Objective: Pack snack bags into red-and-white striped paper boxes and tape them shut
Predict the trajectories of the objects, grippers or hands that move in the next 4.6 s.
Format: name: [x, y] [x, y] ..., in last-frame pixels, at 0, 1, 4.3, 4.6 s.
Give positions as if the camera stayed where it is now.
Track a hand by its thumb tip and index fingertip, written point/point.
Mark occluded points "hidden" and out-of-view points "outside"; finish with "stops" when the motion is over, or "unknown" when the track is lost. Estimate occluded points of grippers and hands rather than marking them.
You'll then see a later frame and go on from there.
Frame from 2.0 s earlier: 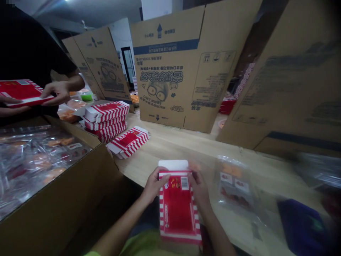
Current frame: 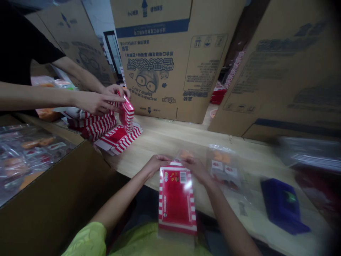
red-and-white striped paper box: [176, 199] [175, 199] [187, 153] [187, 150]
left hand: [172, 163]/[171, 161] [169, 172]/[172, 166] [175, 151]/[179, 143] [175, 150]/[179, 142]
right hand: [181, 162]/[182, 164] [182, 171]/[180, 168] [296, 219]/[296, 225] [288, 218]/[293, 225]

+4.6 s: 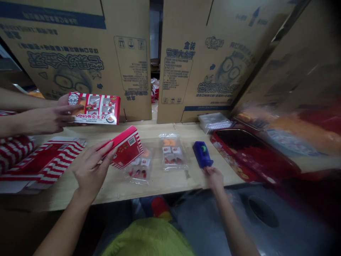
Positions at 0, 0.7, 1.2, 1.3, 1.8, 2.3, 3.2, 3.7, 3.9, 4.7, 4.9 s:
red-and-white striped paper box: [125, 148] [125, 152] [125, 151] [127, 151] [126, 153] [118, 156] [96, 168] [113, 165] [123, 164] [112, 177] [110, 172]
clear plastic snack bag: [141, 166] [141, 166] [141, 166] [141, 166] [141, 166] [141, 166] [136, 169] [135, 175] [128, 184] [161, 160] [163, 157]
left hand: [112, 153]/[112, 143] [120, 163]/[123, 153] [120, 165]/[123, 155] [121, 165]/[124, 156] [115, 181]/[121, 178] [99, 187]/[93, 170] [73, 184]/[75, 179] [90, 181]/[94, 175] [101, 180]/[105, 175] [85, 184]/[89, 177] [85, 181]/[87, 176]
right hand: [205, 165]/[209, 169] [130, 150]/[133, 156] [126, 149]/[129, 155] [126, 149]/[128, 154] [138, 150]/[132, 154] [129, 162]/[131, 158] [142, 156]/[147, 152] [136, 172]/[143, 168] [125, 178]/[133, 170] [172, 153]/[173, 150] [174, 153]/[174, 151]

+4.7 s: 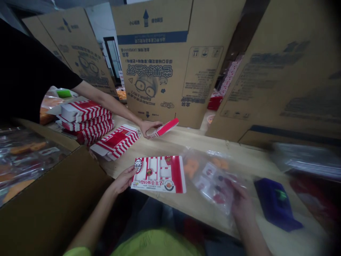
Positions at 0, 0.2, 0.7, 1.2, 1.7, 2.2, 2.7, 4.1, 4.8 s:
red-and-white striped paper box: [158, 174] [157, 169] [161, 175] [160, 176] [161, 173] [160, 188] [160, 188] [153, 178] [153, 176]
clear plastic snack bag: [210, 181] [213, 179] [211, 189] [209, 193] [203, 192] [205, 202] [201, 197] [187, 178] [188, 173]
left hand: [139, 171]/[142, 165] [140, 168]/[141, 164] [145, 168]/[146, 165] [144, 166]/[145, 165] [144, 164]/[142, 158] [142, 178]/[136, 166] [141, 177]/[135, 166] [137, 171]/[131, 163] [134, 169]/[129, 161]
right hand: [231, 182]/[231, 177] [233, 182]/[231, 178] [226, 185]/[225, 180] [223, 187]/[219, 181] [212, 190]/[204, 176] [206, 197]/[193, 181] [193, 190]/[187, 186] [193, 177]/[196, 172] [191, 173]/[191, 171]

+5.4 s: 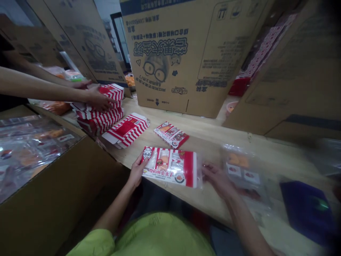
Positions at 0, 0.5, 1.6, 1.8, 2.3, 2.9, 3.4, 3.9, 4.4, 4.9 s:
red-and-white striped paper box: [168, 166] [174, 169] [181, 169] [176, 160] [183, 171] [184, 186] [191, 172] [195, 162] [200, 168] [199, 174]
clear plastic snack bag: [189, 169] [176, 165] [179, 165] [175, 158] [181, 173] [183, 188] [188, 176] hidden hidden hidden
left hand: [148, 158]/[143, 150] [151, 158]/[146, 149] [162, 166]/[152, 151] [160, 163]/[153, 153] [155, 160]/[160, 157] [180, 168]/[182, 162] [184, 158]/[175, 143] [181, 157]/[183, 156] [180, 164]/[181, 158] [191, 182]/[196, 163]
right hand: [202, 167]/[200, 165] [195, 172]/[200, 170] [198, 170]/[201, 165] [212, 161]/[207, 160] [202, 162]/[201, 158] [195, 166]/[196, 163] [206, 159]/[216, 153] [213, 163]/[216, 161] [217, 171]/[219, 179] [207, 179]/[211, 166]

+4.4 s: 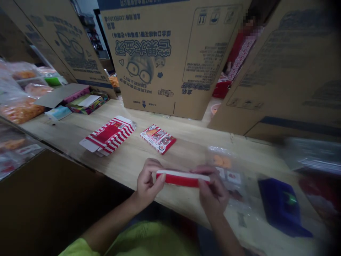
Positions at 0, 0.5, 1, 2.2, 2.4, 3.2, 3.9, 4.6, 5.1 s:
red-and-white striped paper box: [182, 178] [181, 185] [178, 172] [176, 156] [177, 160] [176, 159] [178, 160] [182, 162] [188, 165]
left hand: [162, 175]/[162, 169] [173, 194]/[177, 174] [173, 184]/[178, 175] [175, 137]/[171, 137] [174, 141]/[174, 134] [174, 143]/[176, 139] [179, 149]/[183, 144] [183, 151]/[188, 147] [184, 155]/[189, 152]
right hand: [200, 179]/[201, 188] [189, 189]/[193, 175] [188, 184]/[188, 176] [188, 138]/[190, 142] [187, 142]/[189, 142] [183, 142]/[186, 146] [187, 147]/[187, 144] [192, 153]/[190, 152] [318, 229]/[310, 224]

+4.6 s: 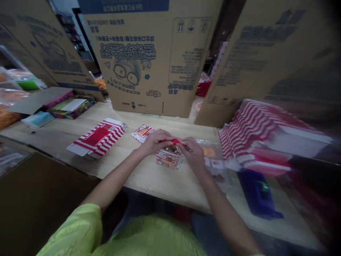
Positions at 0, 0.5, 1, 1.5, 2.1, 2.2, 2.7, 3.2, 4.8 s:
red-and-white striped paper box: [171, 154] [177, 155] [176, 156] [177, 155] [176, 160] [175, 159] [176, 158] [176, 157] [146, 118]
left hand: [172, 143]/[175, 140] [172, 147]/[177, 145] [172, 146]/[177, 144] [174, 146]/[176, 142] [171, 153]/[169, 148] [171, 154]/[169, 149] [171, 154]/[169, 147] [172, 152]/[169, 147] [135, 114]/[137, 117]
right hand: [179, 144]/[178, 144] [276, 193]/[272, 190] [275, 203]/[278, 208] [273, 216]/[276, 221] [197, 152]/[194, 141] [183, 147]/[181, 139] [174, 148]/[174, 143] [190, 138]/[185, 147] [160, 145]/[160, 137]

